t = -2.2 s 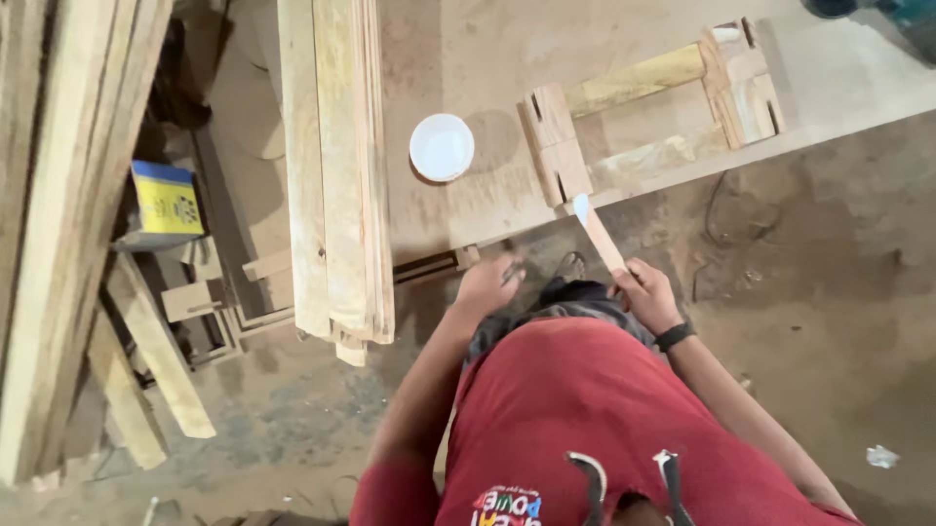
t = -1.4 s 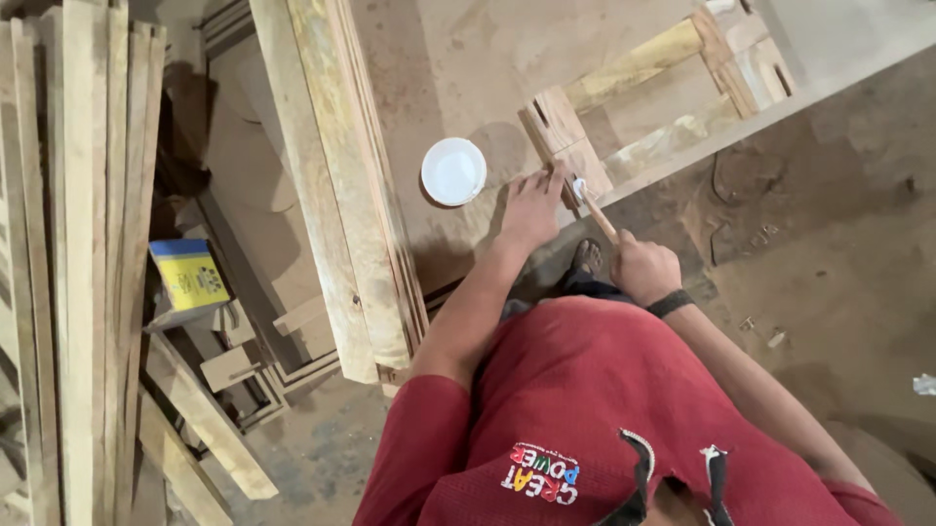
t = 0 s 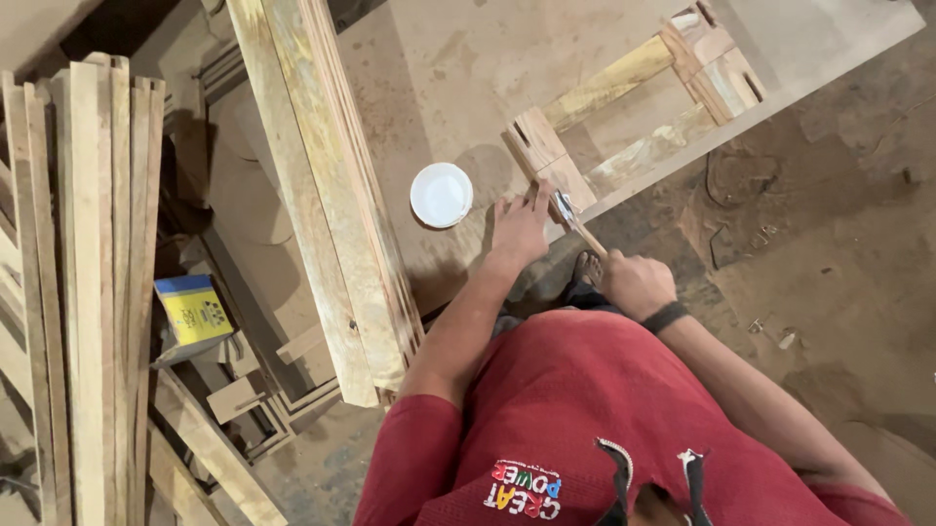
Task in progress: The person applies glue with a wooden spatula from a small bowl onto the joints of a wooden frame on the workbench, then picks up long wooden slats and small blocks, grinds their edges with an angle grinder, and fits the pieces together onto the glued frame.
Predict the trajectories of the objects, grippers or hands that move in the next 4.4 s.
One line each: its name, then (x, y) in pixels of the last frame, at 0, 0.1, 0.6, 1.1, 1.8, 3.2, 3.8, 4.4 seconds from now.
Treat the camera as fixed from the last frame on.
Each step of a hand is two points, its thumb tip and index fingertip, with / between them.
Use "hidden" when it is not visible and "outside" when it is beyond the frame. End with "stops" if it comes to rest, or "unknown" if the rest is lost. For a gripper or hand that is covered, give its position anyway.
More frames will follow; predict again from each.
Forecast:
wooden glue spatula: (581, 226) (585, 230) (583, 174) (540, 149) (523, 129) (504, 120) (505, 85) (542, 123)
left hand: (542, 231)/(545, 172) (541, 233)/(545, 172) (549, 216)/(543, 157) (551, 217)/(547, 164) (558, 222)/(559, 172) (561, 194)/(539, 157) (563, 188)/(538, 159) (566, 186)/(530, 151)
right hand: (607, 267)/(615, 269) (616, 273)/(623, 274) (605, 210)/(603, 205) (550, 166)/(568, 165) (528, 152)/(544, 149) (502, 94)/(515, 103) (536, 124)/(513, 91) (572, 131)/(543, 107)

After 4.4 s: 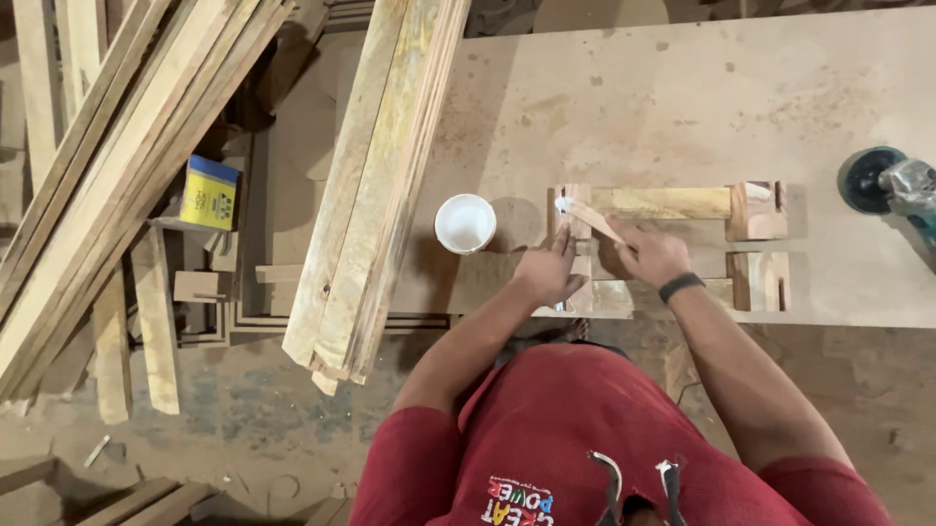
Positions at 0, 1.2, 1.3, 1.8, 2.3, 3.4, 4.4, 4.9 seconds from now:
wooden glue spatula: (591, 219) (797, 192) (805, 193) (815, 238) (593, 296) (680, 334) (738, 331) (760, 339)
slotted wooden frame piece with yellow rail: (663, 203) (663, 203) (659, 204) (642, 218) stops
left hand: (582, 280)/(570, 233) (570, 256)/(543, 216) (563, 258)/(542, 224) (523, 260)/(546, 256) (501, 276)/(516, 269) (553, 326)/(557, 316) (591, 351)/(587, 316) (582, 345)/(597, 289)
right hand: (611, 241)/(600, 207) (768, 208)/(772, 205) (764, 211)/(768, 207) (777, 234)/(772, 233) (617, 311)/(612, 289) (693, 369)/(691, 355) (742, 370)/(750, 350) (752, 376)/(762, 355)

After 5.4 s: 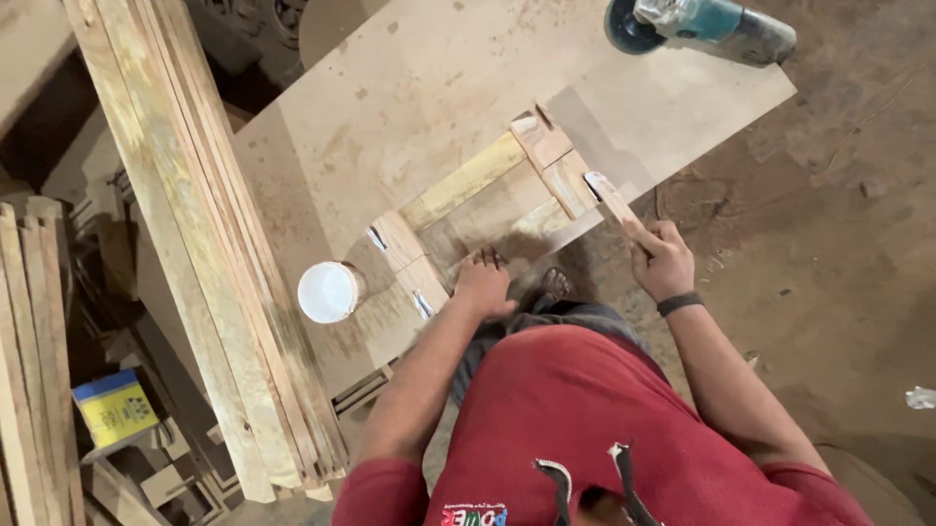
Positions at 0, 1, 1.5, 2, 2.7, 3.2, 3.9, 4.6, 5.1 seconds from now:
wooden glue spatula: (619, 209) (625, 207) (622, 205) (621, 208) (469, 279) (468, 287) (620, 234) (630, 205) (646, 212)
left hand: (512, 305)/(495, 253) (514, 305)/(495, 251) (515, 305)/(497, 250) (515, 300)/(504, 245) (476, 347)/(477, 331) (476, 317)/(461, 277) (527, 319)/(540, 301) (522, 293)/(509, 251) (525, 297)/(506, 249)
right hand: (635, 246)/(628, 225) (657, 243)/(646, 214) (646, 234)/(639, 206) (654, 257)/(644, 223) (517, 290)/(492, 277) (518, 282)/(480, 277) (623, 262)/(623, 232) (643, 227)/(638, 198) (665, 245)/(651, 219)

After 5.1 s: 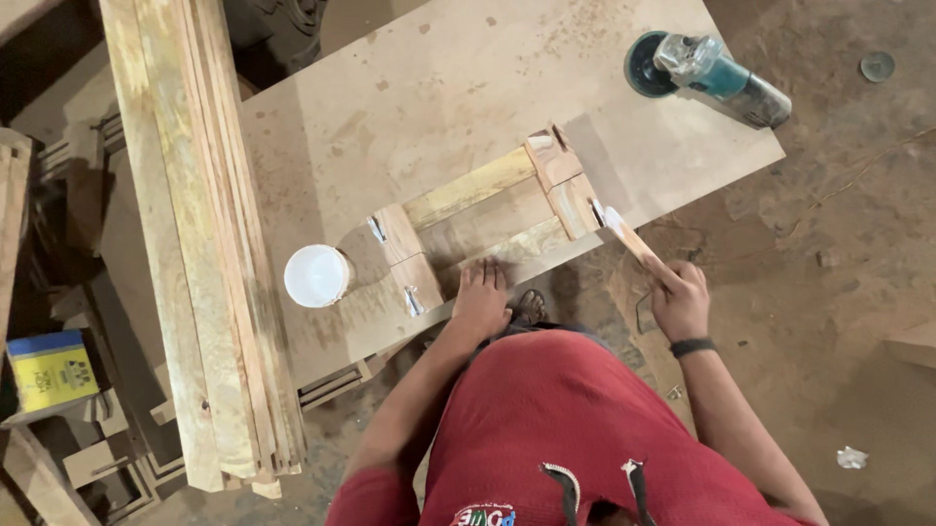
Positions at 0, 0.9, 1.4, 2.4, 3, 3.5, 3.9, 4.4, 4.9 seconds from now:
wooden glue spatula: (638, 245) (612, 244) (610, 244) (605, 239) (606, 240) (583, 254) (373, 282) (346, 262) (392, 284)
left hand: (509, 313)/(496, 263) (507, 316)/(494, 268) (500, 303)/(495, 258) (498, 264)/(477, 197) (499, 262)/(478, 202) (527, 326)/(522, 318) (425, 347)/(419, 358) (396, 376)/(396, 379) (418, 368)/(418, 368)
right hand: (651, 279)/(643, 252) (635, 290)/(630, 261) (636, 289)/(626, 257) (627, 283)/(621, 254) (631, 294)/(624, 264) (603, 285)/(604, 262) (406, 286)/(391, 269) (384, 272)/(369, 265) (431, 312)/(414, 299)

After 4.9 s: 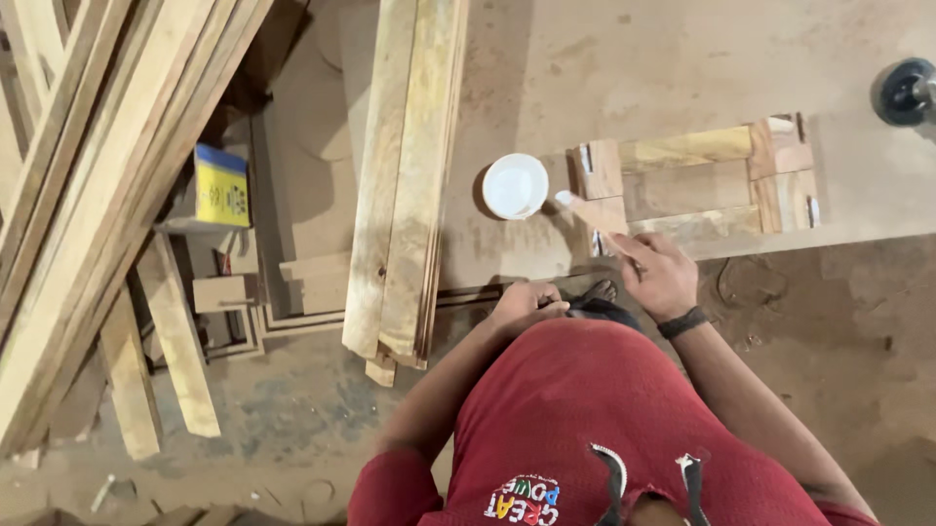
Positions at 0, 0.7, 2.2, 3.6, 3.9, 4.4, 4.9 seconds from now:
wooden glue spatula: (592, 218) (520, 193) (862, 153) (845, 128) (851, 137) (892, 142) (879, 148)
left hand: (565, 309)/(557, 310) (528, 309)/(524, 311) (631, 235)/(629, 164) (641, 228)/(639, 158) (644, 243)/(635, 162) (636, 246)/(627, 166) (630, 237)/(621, 167)
right hand: (623, 256)/(613, 239) (551, 200)/(550, 198) (814, 219)/(819, 192) (787, 183)/(791, 172) (784, 189)/(786, 190) (841, 193)/(837, 176) (825, 180)/(811, 174)

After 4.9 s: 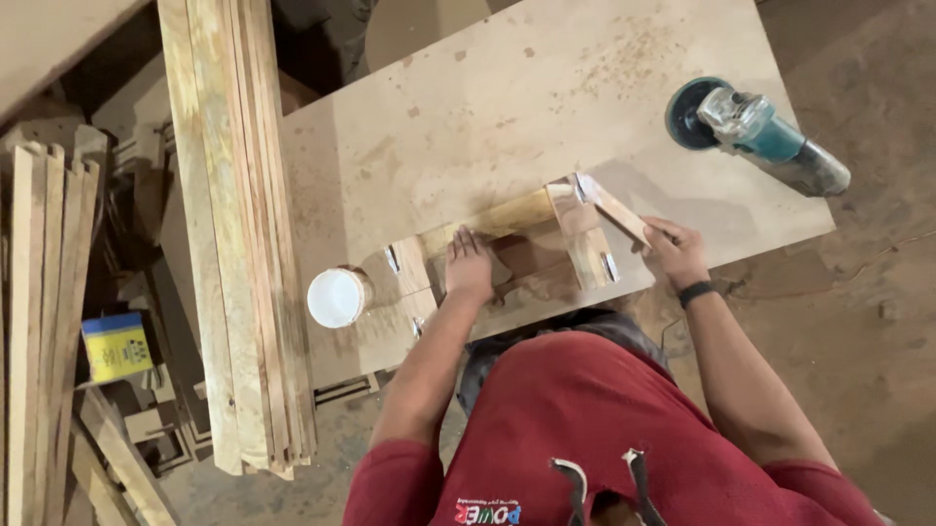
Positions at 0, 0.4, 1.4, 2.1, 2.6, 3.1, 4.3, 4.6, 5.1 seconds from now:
wooden glue spatula: (617, 212) (613, 197) (429, 292) (294, 335) (323, 341) stops
long yellowish wooden slat: (222, 212) (222, 212) (222, 212) (241, 249) (272, 232) (655, 204) (475, 321) (231, 401) (350, 373)
left hand: (495, 293)/(471, 229) (499, 301)/(470, 227) (374, 332)/(363, 324) (305, 378)/(258, 365) (341, 433)/(314, 401) (437, 405)/(424, 397) (489, 409)/(487, 397) (471, 384)/(469, 368) (251, 482)/(213, 505)
right hand: (638, 218)/(630, 210) (635, 203)/(627, 197) (519, 286)/(503, 261) (375, 314)/(375, 283) (447, 297)/(448, 296) (536, 315)/(531, 296) (470, 433)/(456, 400) outside/(386, 497) (567, 450)/(556, 373)

